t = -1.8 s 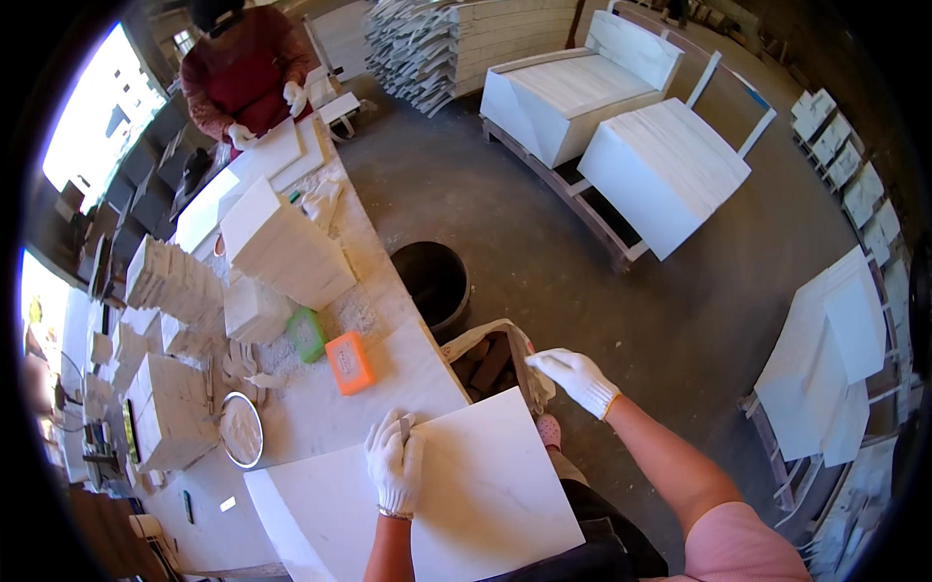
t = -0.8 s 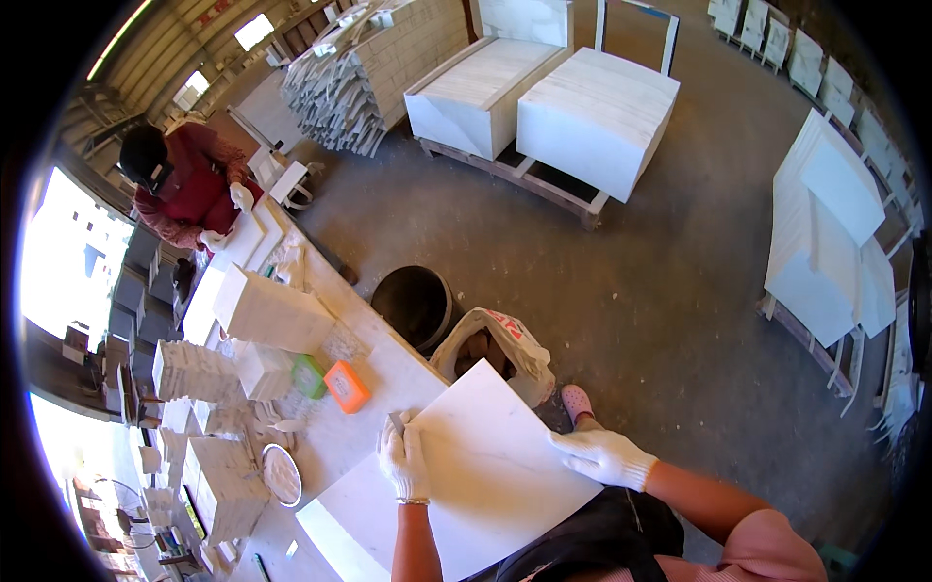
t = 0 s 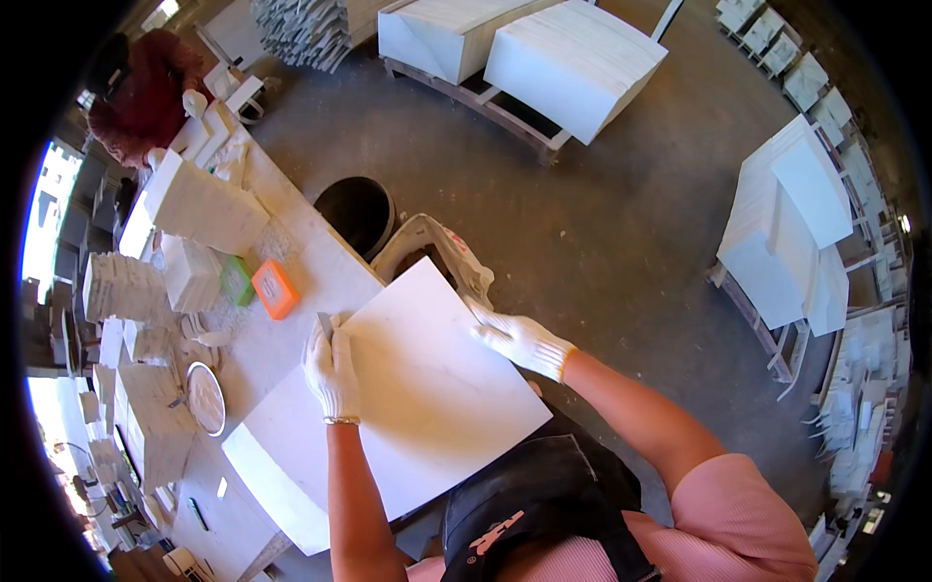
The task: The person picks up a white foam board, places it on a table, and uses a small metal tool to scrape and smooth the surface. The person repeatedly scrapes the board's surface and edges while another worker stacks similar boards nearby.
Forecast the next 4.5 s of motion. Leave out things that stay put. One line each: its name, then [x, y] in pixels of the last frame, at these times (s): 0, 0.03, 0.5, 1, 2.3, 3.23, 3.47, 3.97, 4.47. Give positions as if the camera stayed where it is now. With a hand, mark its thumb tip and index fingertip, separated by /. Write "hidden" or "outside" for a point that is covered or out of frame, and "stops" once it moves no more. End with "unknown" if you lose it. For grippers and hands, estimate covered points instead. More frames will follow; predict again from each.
white marble slab: [390, 407] [387, 406] [388, 405] [367, 441] [299, 471] [299, 471] [312, 463] [341, 439] [341, 435]
small metal scraper blade: [326, 324] [320, 323] [320, 318] hidden [284, 474] [215, 404] [210, 414] stops
left hand: [338, 331]/[337, 320] [337, 332]/[337, 320] [333, 329]/[335, 318] [354, 356]/[340, 339] [295, 475]/[304, 447] [313, 565]/[328, 544] [308, 547]/[328, 530] [295, 534]/[317, 528] [250, 498]/[268, 500]
right hand: [480, 336]/[471, 307] [491, 351]/[481, 322] [576, 399]/[568, 365] [529, 404]/[517, 382] [331, 470]/[329, 459] [221, 392]/[221, 371] [256, 427]/[235, 399] [470, 301]/[490, 262] [520, 344]/[526, 354]

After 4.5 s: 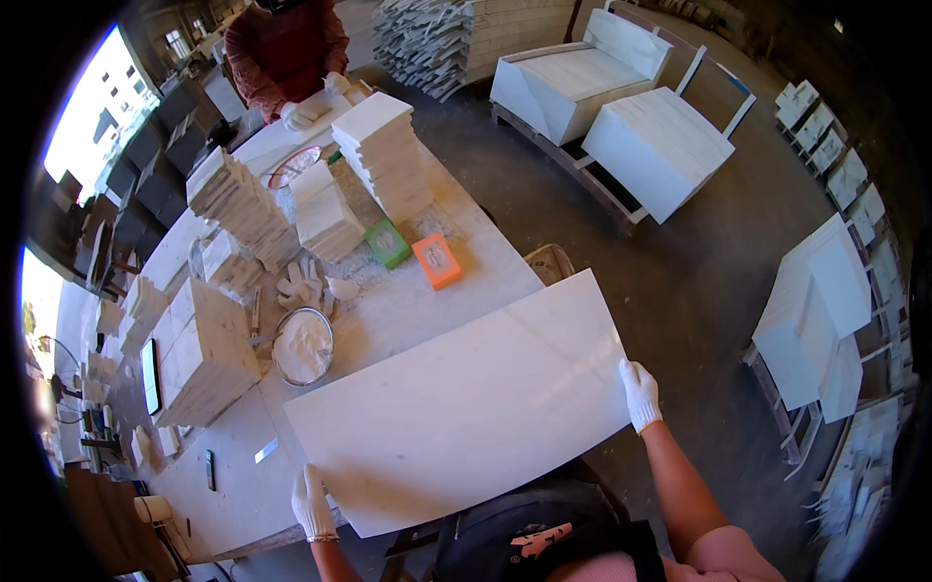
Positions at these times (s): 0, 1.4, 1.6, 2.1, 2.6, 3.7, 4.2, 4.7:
white marble slab: [469, 410] [722, 416] [741, 412] [781, 384] [811, 383] [836, 277] [845, 264] [858, 282]
left hand: [305, 467]/[320, 475] [481, 465]/[463, 441] [608, 349]/[590, 338] [763, 271]/[753, 277] [815, 305]/[808, 313] [819, 220]/[814, 222] [806, 186]/[800, 185] [807, 217]/[804, 226]
right hand: [626, 362]/[622, 374] [761, 419]/[740, 416] [766, 439]/[749, 433] [795, 434]/[780, 424] [823, 414]/[816, 402] [860, 323]/[854, 312] [863, 329]/[857, 319] [873, 332]/[867, 325]

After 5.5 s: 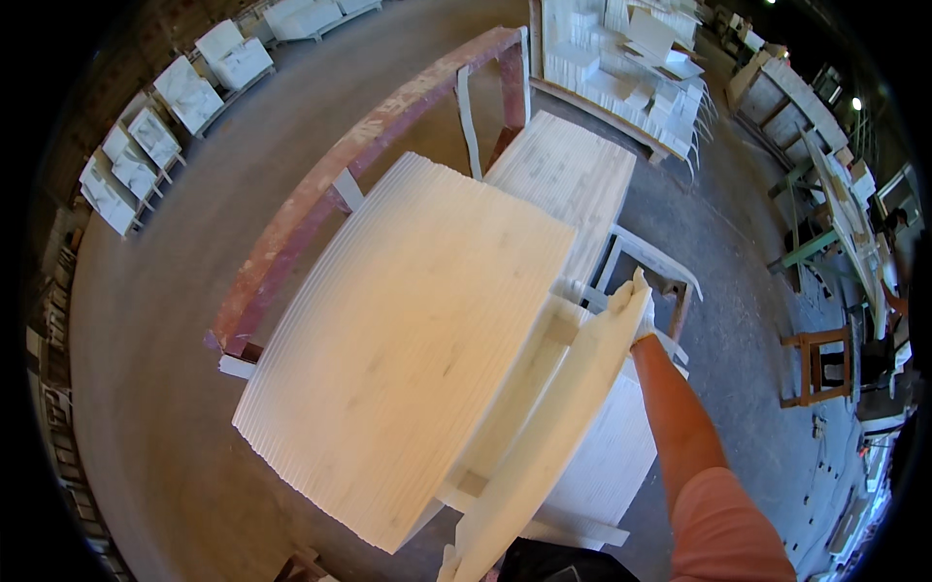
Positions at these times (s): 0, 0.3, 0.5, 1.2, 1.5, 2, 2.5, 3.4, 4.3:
white marble slab: [550, 429] [555, 430] [553, 430] [558, 424] [547, 422] [546, 420] [544, 418] [524, 391] [546, 408]
left hand: [447, 555]/[475, 547] [472, 558]/[485, 545] [467, 559]/[480, 546] [472, 544]/[490, 534] [467, 534]/[484, 526] [465, 528]/[481, 519] [462, 529]/[479, 519] [402, 500]/[412, 482] [421, 501]/[435, 480]
right hand: [641, 270]/[629, 298] [654, 298]/[621, 296] [605, 377]/[596, 366] [618, 370]/[609, 358] [603, 347]/[593, 336] [596, 347]/[587, 337] [590, 351]/[579, 336] [563, 384]/[557, 358] [482, 419]/[512, 375]

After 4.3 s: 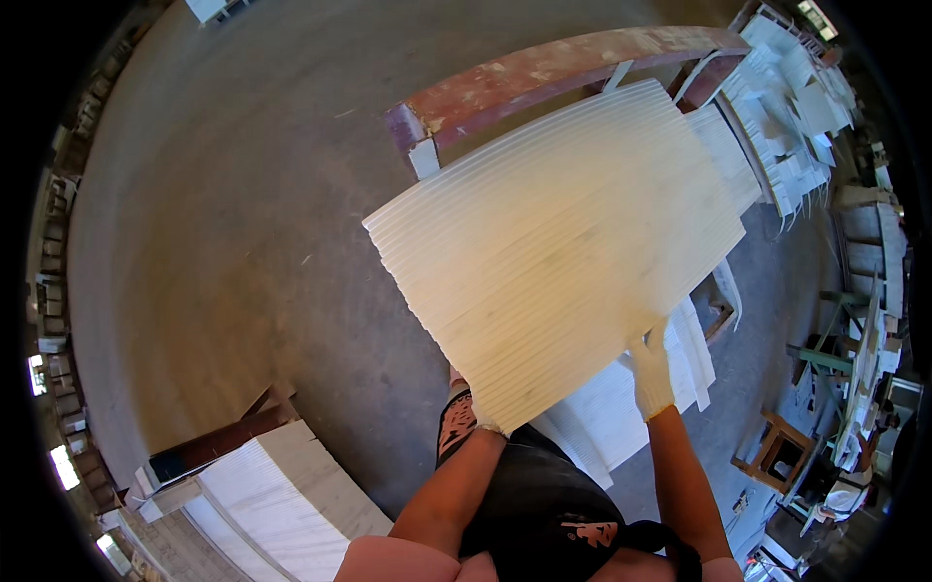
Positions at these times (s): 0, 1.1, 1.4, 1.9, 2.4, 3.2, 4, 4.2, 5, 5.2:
white marble slab: [623, 343] [617, 270] [617, 270] hidden hidden hidden hidden hidden hidden hidden
left hand: [481, 379]/[503, 364] [394, 506]/[403, 498] [414, 537]/[425, 521] [434, 575]/[445, 567] outside outside outside/[318, 581] [312, 578]/[309, 572] outside/[315, 576] outside/[318, 578]
right hand: [635, 330]/[656, 305] [604, 415]/[604, 413] [565, 406]/[569, 405] [469, 451]/[475, 443] [363, 492]/[362, 491] [397, 549]/[398, 535] [411, 565]/[429, 550] [411, 561]/[424, 546] [413, 570]/[422, 557] [416, 574]/[416, 563]

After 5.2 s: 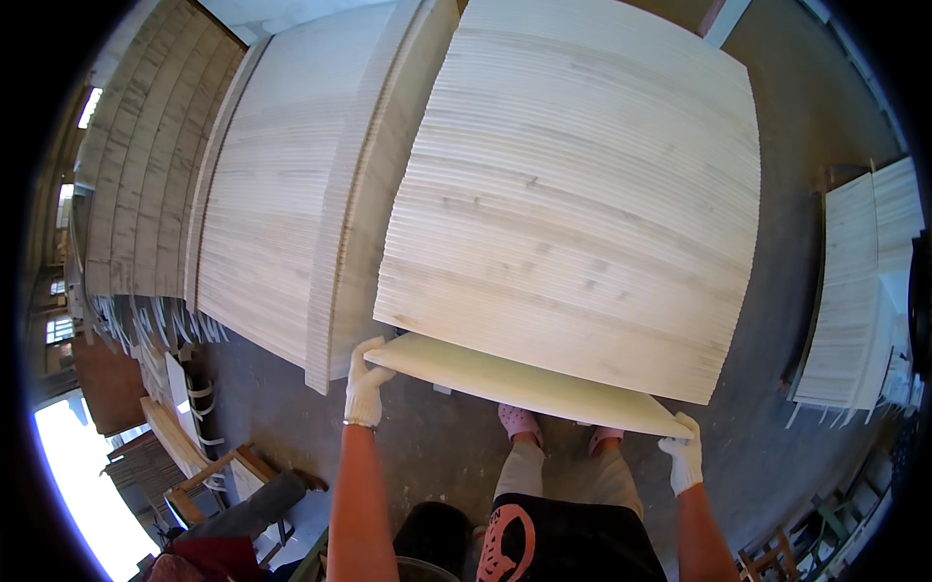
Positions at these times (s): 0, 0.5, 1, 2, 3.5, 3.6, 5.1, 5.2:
white marble slab: [527, 384] [533, 403] [602, 560] outside outside outside outside outside
left hand: [390, 360]/[382, 339] [383, 377]/[392, 377] outside outside outside outside outside outside
right hand: [671, 433]/[676, 414] [691, 413]/[689, 412] [766, 402]/[766, 412] outside outside outside outside outside

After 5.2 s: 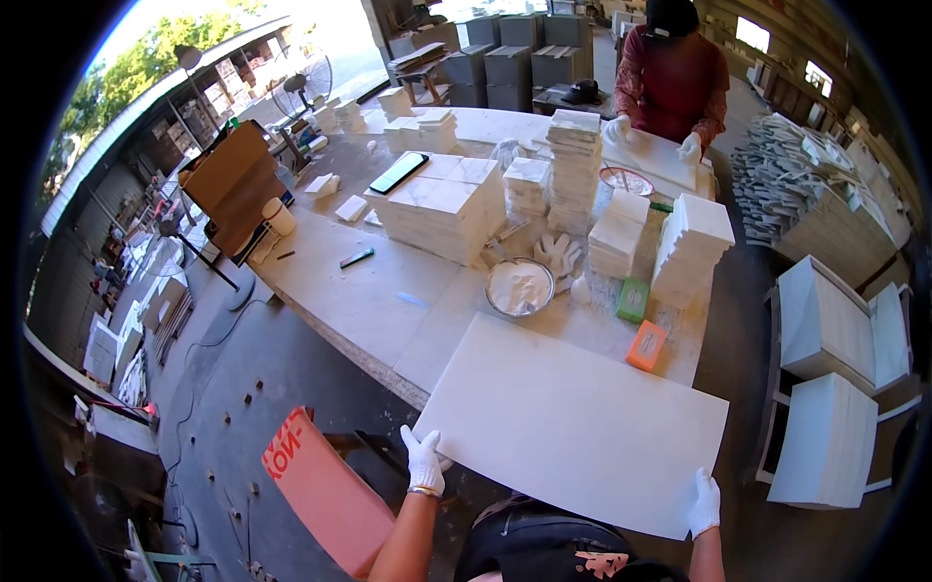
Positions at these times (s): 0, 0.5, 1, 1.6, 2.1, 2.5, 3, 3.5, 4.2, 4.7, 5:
white marble slab: [574, 428] [565, 415] [565, 415] [565, 415] [565, 415] [565, 415] [565, 415] [587, 423] [585, 425] [589, 431] [600, 436]
left hand: [435, 432]/[407, 426] [581, 466]/[582, 425] [461, 378]/[441, 349] [568, 388]/[560, 354] [438, 438]/[415, 414] [386, 458]/[416, 450] [388, 440]/[420, 435] [417, 428]/[439, 427] [418, 433]/[435, 435] [407, 427]/[426, 431] [410, 429]/[425, 433]
right hand: [704, 470]/[693, 473] [670, 444]/[694, 426] [668, 441]/[692, 423] [665, 440]/[691, 422] [572, 401]/[590, 371] [442, 423]/[442, 391] [544, 497]/[544, 464] [553, 435]/[566, 405] [674, 407]/[692, 387] [632, 462]/[657, 439] [512, 481]/[522, 444]

